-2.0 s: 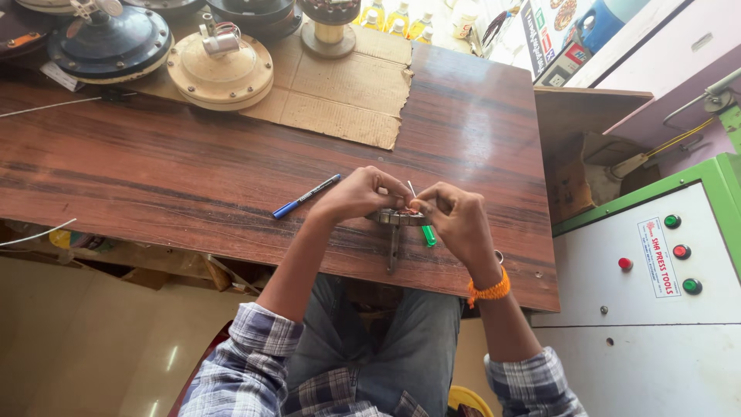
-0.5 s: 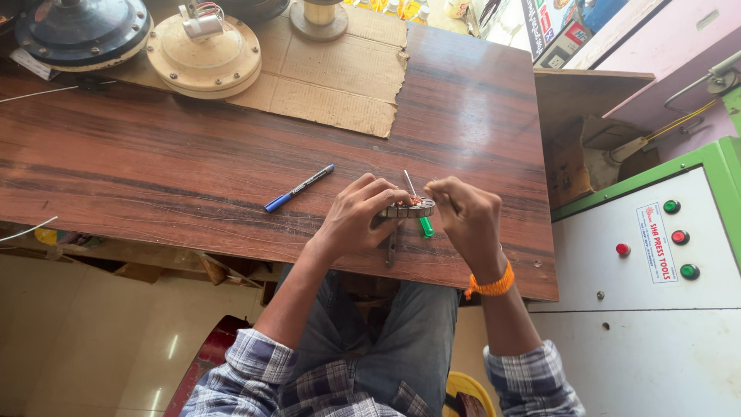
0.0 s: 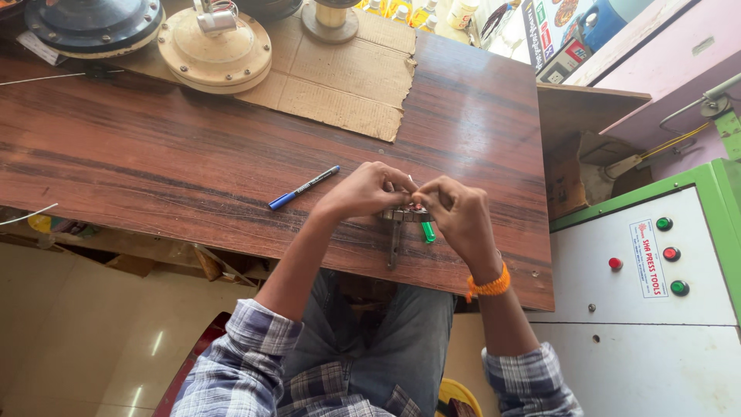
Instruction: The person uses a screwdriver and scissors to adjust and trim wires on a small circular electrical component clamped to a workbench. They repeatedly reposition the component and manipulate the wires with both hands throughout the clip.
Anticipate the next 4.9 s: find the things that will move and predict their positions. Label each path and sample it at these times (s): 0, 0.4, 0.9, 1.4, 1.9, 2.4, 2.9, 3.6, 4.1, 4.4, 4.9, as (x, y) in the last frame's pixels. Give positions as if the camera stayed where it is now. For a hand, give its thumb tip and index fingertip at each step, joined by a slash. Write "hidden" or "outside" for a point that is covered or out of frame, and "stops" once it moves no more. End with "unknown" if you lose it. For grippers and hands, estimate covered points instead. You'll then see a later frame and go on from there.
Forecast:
left hand: (413, 202)/(416, 193) (403, 202)/(414, 194) (406, 226)/(420, 202) (406, 228)/(417, 202) (416, 228)/(415, 203) (404, 203)/(408, 194) (399, 206)/(409, 195) (411, 227)/(425, 202) (405, 227)/(417, 200) (402, 225)/(409, 199) (397, 224)/(407, 199)
right hand: (418, 193)/(420, 191) (405, 228)/(403, 225) (432, 246)/(426, 239) (431, 206)/(428, 202) (433, 190)/(433, 188) (420, 199)/(419, 196) (415, 224)/(413, 218) (423, 257)/(418, 251) (435, 214)/(432, 208) (436, 211)/(434, 207) (442, 192)/(441, 191)

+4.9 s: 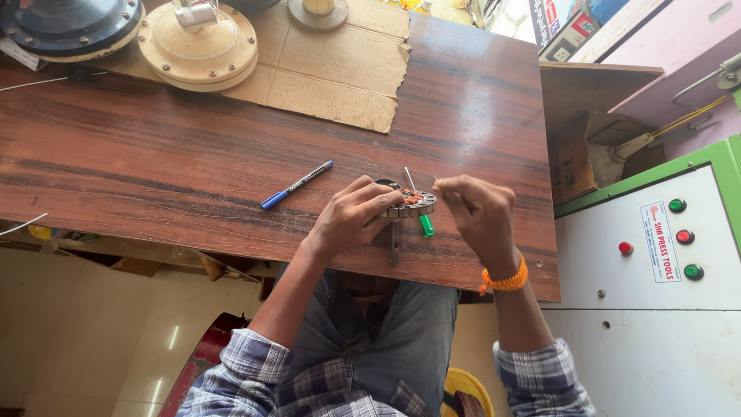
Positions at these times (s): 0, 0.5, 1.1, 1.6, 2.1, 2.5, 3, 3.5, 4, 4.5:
left hand: (394, 220)/(402, 193) (417, 189)/(405, 169) (395, 200)/(408, 189) (411, 213)/(422, 188) (395, 222)/(409, 200) (402, 205)/(405, 171) (393, 198)/(403, 187) (389, 201)/(402, 191) (404, 223)/(416, 198) (403, 218)/(410, 199)
right hand: (438, 185)/(437, 184) (405, 165)/(407, 161) (408, 223)/(411, 219) (430, 238)/(424, 233) (429, 213)/(428, 209) (413, 181)/(411, 180) (408, 202)/(409, 198) (403, 243)/(393, 235) (425, 249)/(418, 242) (434, 206)/(434, 206)

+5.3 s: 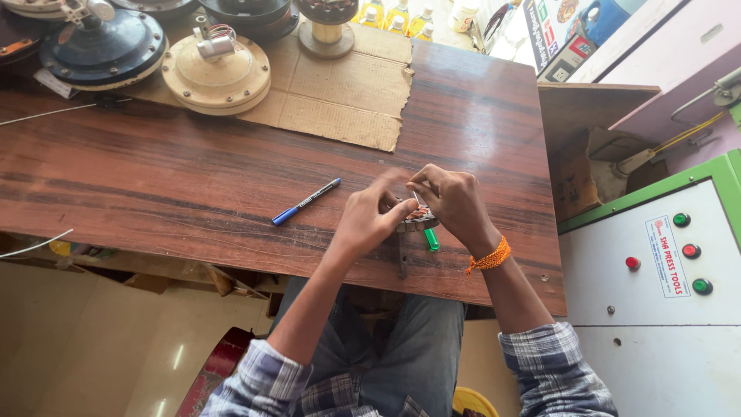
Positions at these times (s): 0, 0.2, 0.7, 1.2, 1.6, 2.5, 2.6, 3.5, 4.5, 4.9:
round metal fan stator with copper windings and shaft: (411, 219) (408, 219) (402, 220) (405, 219) (410, 218) (407, 222) (405, 220) (404, 218) (401, 218) (394, 208)
left hand: (416, 206)/(405, 173) (408, 202)/(414, 188) (401, 212)/(408, 204) (402, 212)/(409, 203) (415, 234)/(424, 206) (407, 236)/(416, 209) (420, 237)/(412, 199) (400, 213)/(412, 205) (404, 233)/(417, 206) (339, 196)/(345, 181)
right hand: (411, 184)/(416, 181) (408, 184)/(412, 182) (411, 231)/(415, 223) (406, 242)/(406, 237) (425, 258)/(419, 253) (433, 211)/(433, 208) (422, 199)/(420, 195) (414, 240)/(411, 234) (470, 269)/(469, 263) (481, 264)/(481, 259)

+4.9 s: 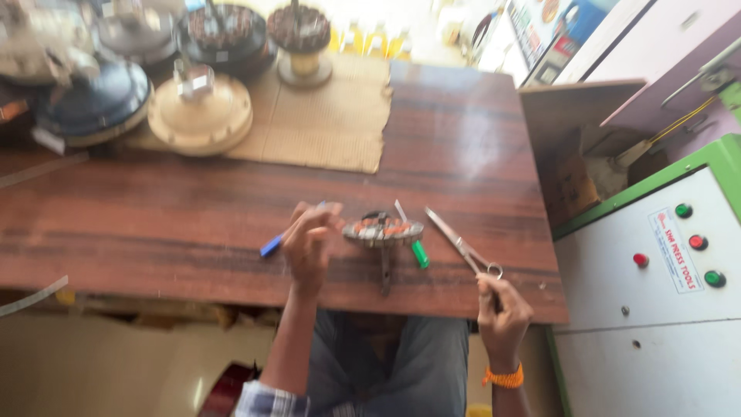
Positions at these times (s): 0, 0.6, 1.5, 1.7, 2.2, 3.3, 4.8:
left hand: (322, 227)/(331, 210) (277, 231)/(320, 225) (260, 227)/(313, 220) (261, 227)/(316, 220) (277, 217)/(322, 215) (277, 218)/(320, 212) (289, 216)/(332, 215)
right hand: (484, 280)/(483, 275) (489, 279)/(487, 278) (500, 276)/(494, 275) (498, 277)/(494, 276) (501, 255)/(492, 259) (490, 254)/(485, 255) (485, 233)/(481, 235)

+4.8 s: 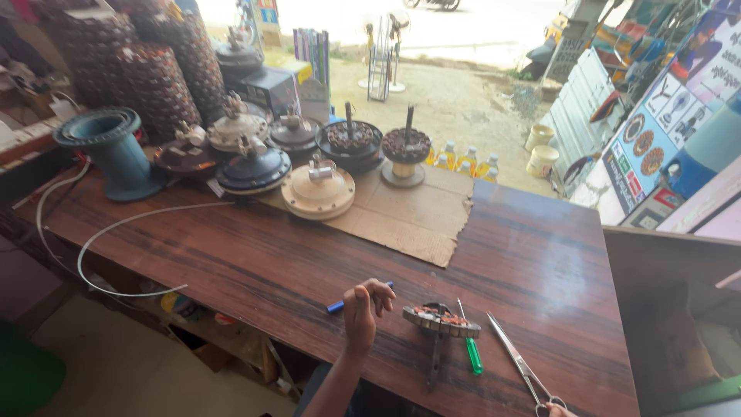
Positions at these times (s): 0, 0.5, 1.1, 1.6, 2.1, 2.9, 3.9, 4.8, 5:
right hand: (548, 367)/(545, 370) (558, 391)/(555, 391) (552, 396)/(547, 396) (550, 393)/(546, 393) (551, 390)/(548, 390) (552, 392)/(549, 393) (551, 394)/(548, 395) (551, 398)/(547, 396) (546, 400)/(543, 400)

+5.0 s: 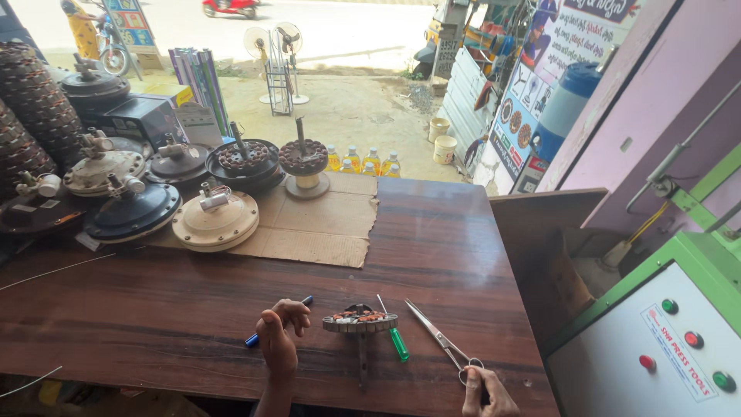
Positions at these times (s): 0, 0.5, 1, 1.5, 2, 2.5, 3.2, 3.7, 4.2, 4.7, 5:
left hand: (260, 315)/(306, 313) (303, 302)/(326, 314) (484, 412)/(486, 399) outside (287, 360)/(297, 380) (362, 345)/(351, 319) (372, 340)/(372, 316) (372, 339)/(366, 310) (370, 339)/(367, 318) stops
right hand: (472, 364)/(470, 364) (477, 371)/(474, 370) (480, 367)/(477, 367) (469, 374)/(466, 374) (492, 368)/(482, 371) (375, 351)/(380, 338) (396, 355)/(389, 359) (408, 351)/(397, 351) (415, 389)/(404, 387) outside outside

